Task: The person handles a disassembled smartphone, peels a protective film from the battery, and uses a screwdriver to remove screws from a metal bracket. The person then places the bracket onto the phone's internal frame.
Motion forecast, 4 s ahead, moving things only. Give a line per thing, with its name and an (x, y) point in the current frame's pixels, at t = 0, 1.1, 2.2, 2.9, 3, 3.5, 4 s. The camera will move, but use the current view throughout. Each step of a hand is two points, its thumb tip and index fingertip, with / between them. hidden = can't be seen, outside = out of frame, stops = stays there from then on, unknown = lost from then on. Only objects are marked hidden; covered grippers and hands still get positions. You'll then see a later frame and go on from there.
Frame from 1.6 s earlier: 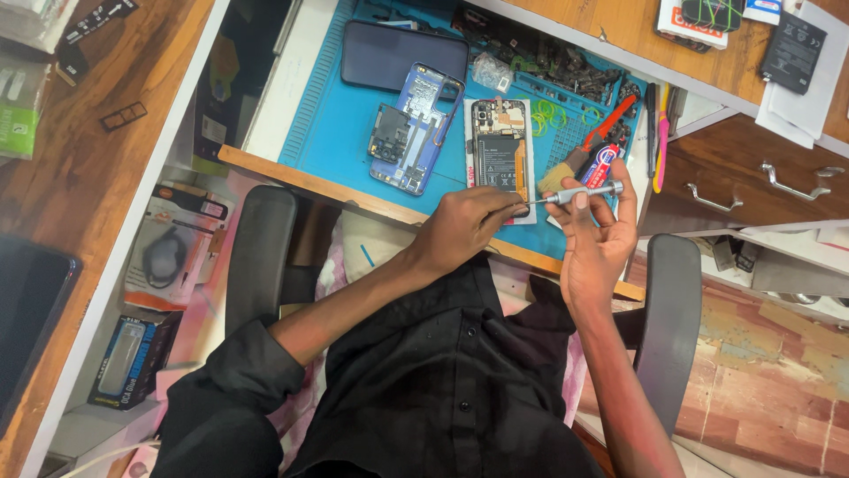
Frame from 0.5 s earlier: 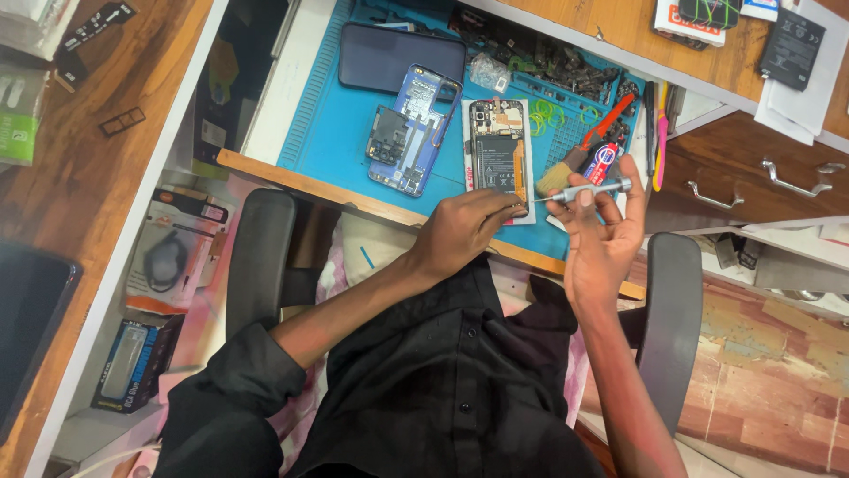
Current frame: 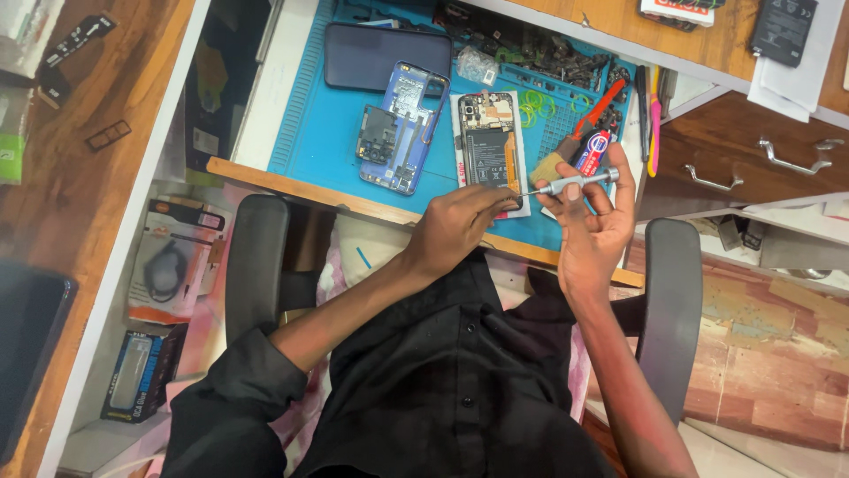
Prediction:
silver precision screwdriver: (573, 183) (585, 184) (572, 184) (552, 187) stops
left hand: (501, 208)/(510, 191) (474, 211)/(490, 202) (480, 220)/(495, 209) (489, 213)/(490, 204) (489, 213)/(491, 204) (491, 207)/(487, 202) (490, 199)/(480, 194)
right hand: (571, 186)/(612, 147) (570, 190)/(620, 148) (556, 192)/(605, 147) (541, 199)/(559, 156) (553, 196)/(559, 155) (540, 193)/(552, 154) (538, 195)/(553, 154)

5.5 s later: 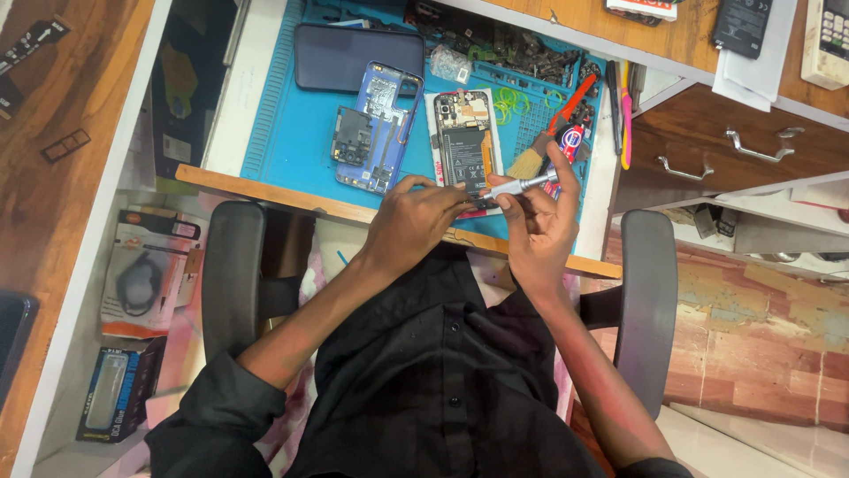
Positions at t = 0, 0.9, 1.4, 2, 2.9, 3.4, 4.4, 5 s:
silver precision screwdriver: (516, 187) (524, 185) (542, 186) (540, 185) (520, 193) (518, 193) (522, 184) (524, 183)
right hand: (504, 194)/(555, 146) (511, 194)/(563, 144) (530, 189)/(578, 143) (528, 189)/(573, 144) (516, 202)/(530, 162) (515, 202)/(525, 163) (514, 191)/(564, 142) (516, 188)/(556, 143)

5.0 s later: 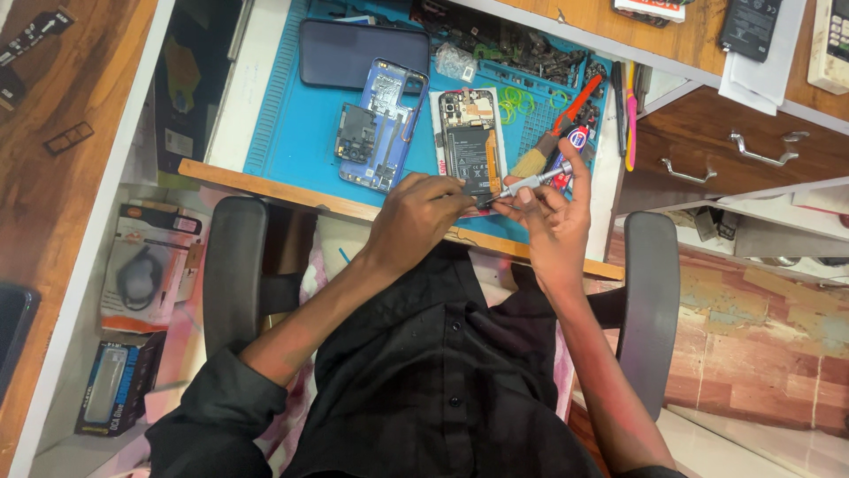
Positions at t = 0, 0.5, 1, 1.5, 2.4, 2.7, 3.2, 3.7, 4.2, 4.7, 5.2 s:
silver precision screwdriver: (529, 183) (531, 184) (534, 185) (529, 187) (507, 195) (506, 192) (523, 188) (515, 189) (514, 192) (505, 201) (495, 197)
left hand: (467, 214)/(469, 201) (469, 214)/(469, 201) (468, 211)/(468, 200) (467, 211)/(467, 199) (466, 208)/(467, 199) (467, 210)/(466, 201) (468, 213)/(464, 203) (468, 214)/(464, 203) (461, 201)/(464, 191) (461, 192)/(463, 184) (464, 205)/(452, 200)
right hand: (521, 188)/(563, 143) (523, 190)/(564, 146) (525, 192)/(568, 147) (512, 198)/(550, 152) (506, 204)/(510, 166) (503, 205)/(511, 164) (508, 195)/(556, 147) (503, 198)/(543, 150) (508, 201)/(536, 154) (498, 208)/(503, 169) (486, 211)/(499, 168)

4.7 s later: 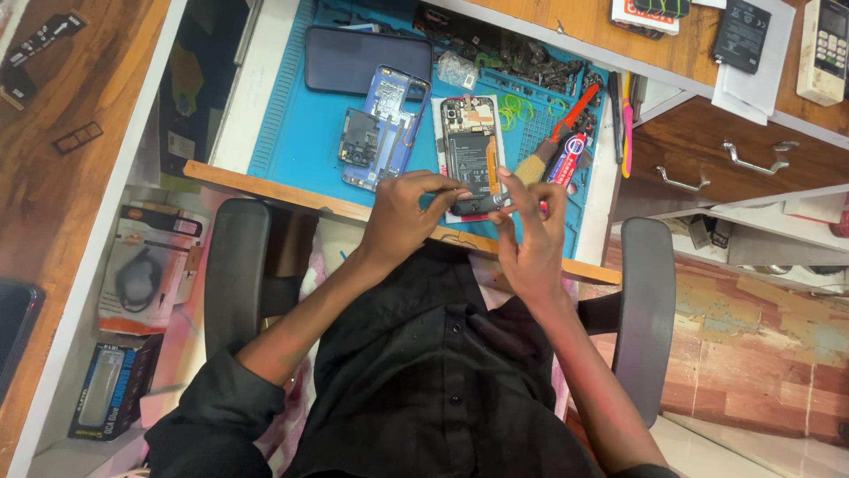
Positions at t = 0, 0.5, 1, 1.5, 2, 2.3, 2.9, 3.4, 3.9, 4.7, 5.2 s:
silver precision screwdriver: (505, 203) (496, 199) (491, 200) (508, 193) (509, 190) (511, 178) (498, 179) (494, 179) (493, 178) (478, 194) (570, 175)
left hand: (463, 193)/(465, 186) (465, 207)/(453, 202) (461, 207)/(447, 205) (463, 211)/(449, 209) (462, 213)/(452, 207) (443, 196)/(441, 190) (441, 188)/(429, 188) (440, 194)/(434, 187) (441, 195)/(434, 189) (451, 204)/(445, 197) (455, 205)/(443, 200)
right hand: (499, 210)/(504, 171) (486, 213)/(501, 170) (494, 208)/(496, 170) (493, 201)/(541, 153) (493, 200)/(542, 151) (493, 188)/(542, 141) (485, 191)/(522, 141) (483, 190)/(520, 140) (481, 191)/(518, 140) (476, 201)/(496, 159) (549, 177)/(618, 143)

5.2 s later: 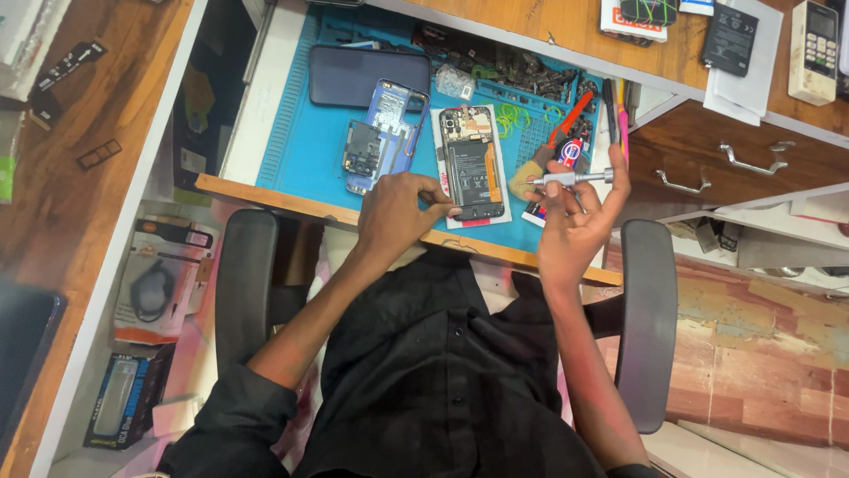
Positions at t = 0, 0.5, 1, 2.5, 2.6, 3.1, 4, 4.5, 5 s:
silver precision screwdriver: (568, 179) (549, 188) (510, 194) (469, 197) stops
right hand: (548, 182)/(613, 146) (530, 191)/(581, 149) (498, 201)/(532, 153) (471, 207)/(466, 169) (472, 205)/(470, 168) (476, 205)/(466, 170) (468, 211)/(462, 176) (474, 209)/(460, 171) (462, 208)/(468, 172)

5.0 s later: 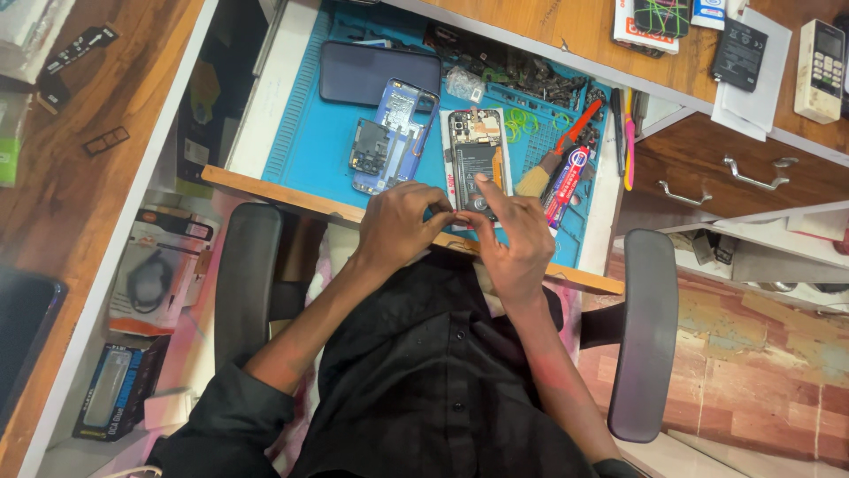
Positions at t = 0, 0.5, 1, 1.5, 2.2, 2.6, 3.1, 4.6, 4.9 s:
silver precision screwdriver: (478, 203) (479, 201) (497, 193) (493, 194) (501, 196) (509, 198) (490, 207) (478, 205) (476, 203)
left hand: (450, 216)/(443, 210) (457, 214)/(445, 211) (460, 217)/(447, 212) (459, 215)/(446, 211) (459, 213)/(453, 191) (453, 196)/(450, 190) (456, 201)/(449, 194) (364, 144)/(348, 140) (358, 144)/(348, 137)
right hand: (472, 212)/(481, 176) (472, 208)/(484, 171) (483, 198)/(529, 155) (477, 204)/(519, 159) (492, 203)/(532, 163) (496, 204)/(536, 160) (488, 214)/(499, 176) (480, 212)/(481, 173) (476, 211)/(479, 174)

